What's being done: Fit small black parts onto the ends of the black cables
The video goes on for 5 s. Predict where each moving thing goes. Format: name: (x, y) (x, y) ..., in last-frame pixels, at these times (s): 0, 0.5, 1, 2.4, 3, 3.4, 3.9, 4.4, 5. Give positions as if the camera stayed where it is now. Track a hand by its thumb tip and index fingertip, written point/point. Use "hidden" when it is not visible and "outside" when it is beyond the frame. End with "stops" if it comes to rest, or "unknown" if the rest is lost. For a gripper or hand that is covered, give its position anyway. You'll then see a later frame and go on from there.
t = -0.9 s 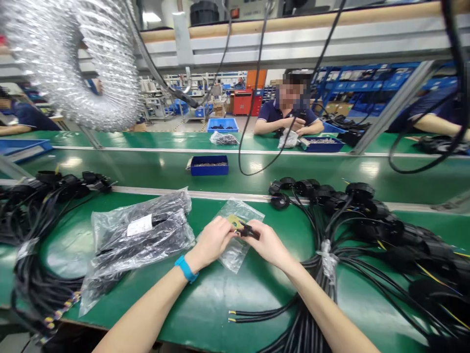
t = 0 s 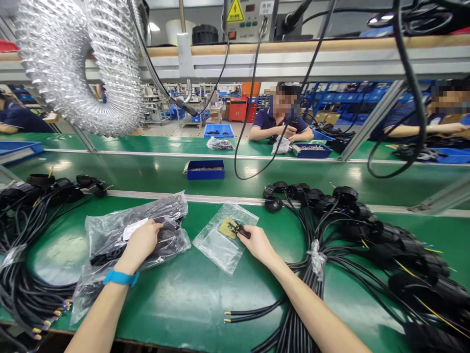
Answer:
bunch of black cable ends: (292, 266) (297, 265) (276, 265) (297, 261) (296, 260) (294, 262) (296, 261) (293, 258) (295, 261)
small black plastic part: (233, 229) (238, 224) (241, 221) hidden hidden hidden hidden hidden hidden
small black plastic part: hidden (168, 228) (220, 216) (233, 230) (235, 232) stops
left hand: (159, 228)/(162, 227) (168, 236)/(168, 231) (219, 217)/(222, 209) (233, 233)/(234, 230) (234, 236)/(238, 232) (235, 235)/(237, 230) (233, 233)/(231, 229) (235, 238)/(235, 233) (235, 238)/(235, 233)
right hand: (239, 234)/(245, 240) (239, 227)/(246, 234) (242, 227)/(245, 232) (240, 231)/(237, 233) (239, 232)/(236, 232) (236, 231)/(236, 236) (237, 233)/(239, 238) (237, 234)/(240, 239) (238, 233)/(247, 239)

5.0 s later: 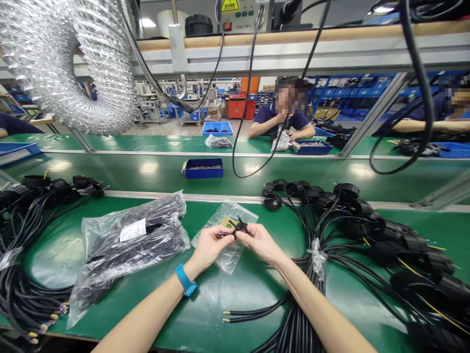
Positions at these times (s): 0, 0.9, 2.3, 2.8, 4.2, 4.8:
bunch of black cable ends: (295, 261) (294, 212) (276, 239) stops
black cable: (258, 310) (276, 305) (267, 269) (294, 269) stops
black cable: (259, 316) (276, 309) (253, 292) stops
small black plastic part: (234, 233) (260, 191) hidden hidden hidden hidden
left hand: (234, 238)/(233, 233) (264, 328)/(253, 313) (232, 252)/(230, 254) (193, 213)/(191, 214) (161, 233)/(160, 229) (159, 233)/(154, 232)
right hand: (236, 233)/(246, 239) (263, 199)/(263, 200) (239, 258)/(235, 256) (241, 233)/(239, 234) stops

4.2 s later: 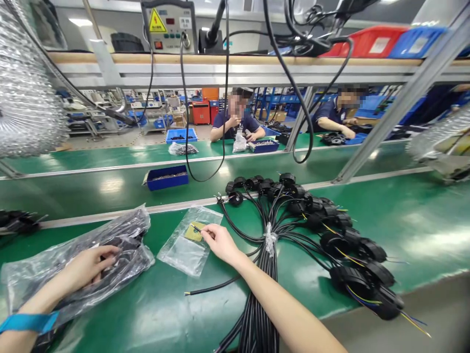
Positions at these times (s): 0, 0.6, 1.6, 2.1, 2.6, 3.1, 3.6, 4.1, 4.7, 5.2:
black cable: (252, 253) (250, 252) (246, 250) (244, 250) (241, 248) stops
small black plastic part: hidden (114, 250) (184, 232) (188, 237) (188, 239) (190, 243) (189, 236) (189, 242) stops
left hand: (117, 254)/(117, 250) (114, 254)/(108, 254) (183, 232)/(188, 224) (188, 240)/(190, 235) (189, 243)/(192, 238) (191, 246)/(195, 241) (189, 240)/(191, 235) (191, 246)/(194, 241) stops
right hand: (202, 233)/(200, 236) (201, 234)/(200, 236) (196, 237)/(196, 240) (198, 239)/(196, 240) (196, 239)/(196, 247) (194, 242)/(196, 252) (196, 238)/(195, 241) (193, 241)/(195, 250) (194, 242)/(200, 252) (193, 241)/(196, 248)

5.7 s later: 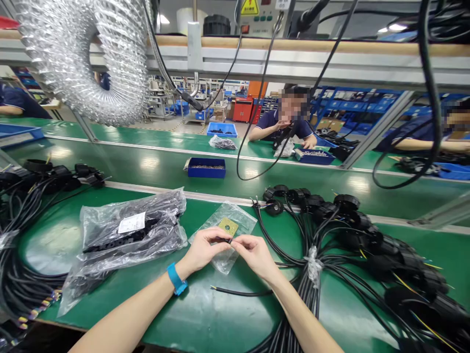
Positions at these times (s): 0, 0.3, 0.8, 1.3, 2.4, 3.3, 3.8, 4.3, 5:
black cable: (285, 266) (292, 266) (281, 245) (275, 249) stops
black cable: (247, 294) (247, 294) (265, 289) (288, 275) (293, 280) (289, 278) (289, 279) (286, 276) (285, 274)
small black plastic part: (228, 241) (245, 218) (261, 204) hidden hidden hidden hidden hidden hidden
small black plastic part: hidden hidden hidden hidden hidden (228, 229) (229, 236) (229, 240) (229, 242)
left hand: (231, 246)/(232, 239) (239, 265)/(230, 263) (236, 285)/(235, 285) (199, 215)/(197, 216) (159, 214)/(160, 211) (226, 229)/(231, 224) (230, 240)/(230, 234) (231, 244)/(232, 241) (228, 246)/(229, 242)
right hand: (232, 243)/(232, 248) (249, 222)/(246, 221) (263, 207)/(267, 206) (237, 235)/(235, 240) (243, 235)/(239, 238) (240, 240)/(235, 241) (239, 243)/(236, 242) (237, 244)/(236, 253) (235, 247)/(234, 251)

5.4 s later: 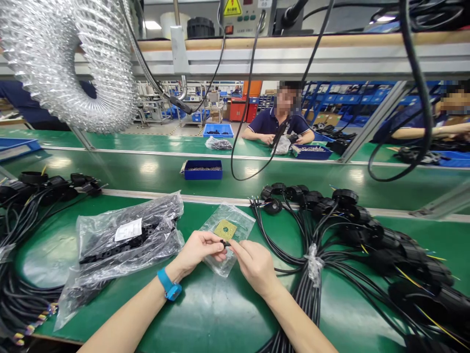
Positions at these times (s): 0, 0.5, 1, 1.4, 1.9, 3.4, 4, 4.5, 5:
black cable: (284, 272) (285, 273) (282, 275) (281, 275) (281, 273) (282, 270) (282, 271) (285, 265) (282, 247)
small black plastic part: (225, 243) (225, 244) (225, 248) (225, 243) (226, 248) (226, 241) (227, 246) (238, 222) (259, 205)
left hand: (224, 248)/(226, 246) (225, 247)/(226, 249) (227, 253)/(229, 250) (228, 249)/(227, 244) (229, 255)/(229, 251) (226, 246)/(225, 234) (227, 252)/(229, 244) (174, 221)/(171, 227) (158, 230)/(160, 234)
right hand: (235, 250)/(230, 241) (233, 251)/(232, 247) (231, 250)/(231, 258) (231, 246)/(227, 248) (232, 248)/(229, 256) (230, 246)/(227, 246) (230, 246)/(230, 255) (241, 226)/(240, 226) (257, 210)/(265, 207)

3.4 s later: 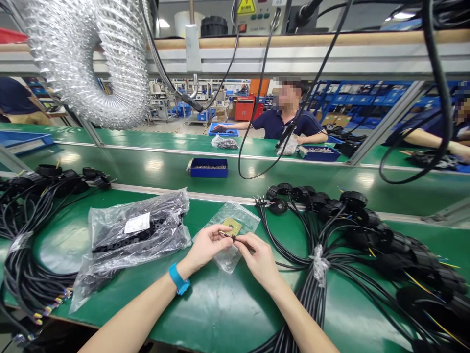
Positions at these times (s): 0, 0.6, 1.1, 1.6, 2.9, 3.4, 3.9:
black cable: (289, 269) (288, 269) (292, 264) (288, 247) (278, 250) stops
small black plastic part: (233, 237) (234, 243) (246, 220) (265, 204) hidden hidden hidden
left hand: (233, 242)/(232, 231) (234, 249)/(236, 241) (182, 216)/(179, 222) (166, 225)/(168, 229) unknown
right hand: (237, 243)/(234, 243) (237, 243)/(237, 252) (248, 223)/(247, 224) (264, 210)/(271, 207) (243, 306)/(241, 291) unknown

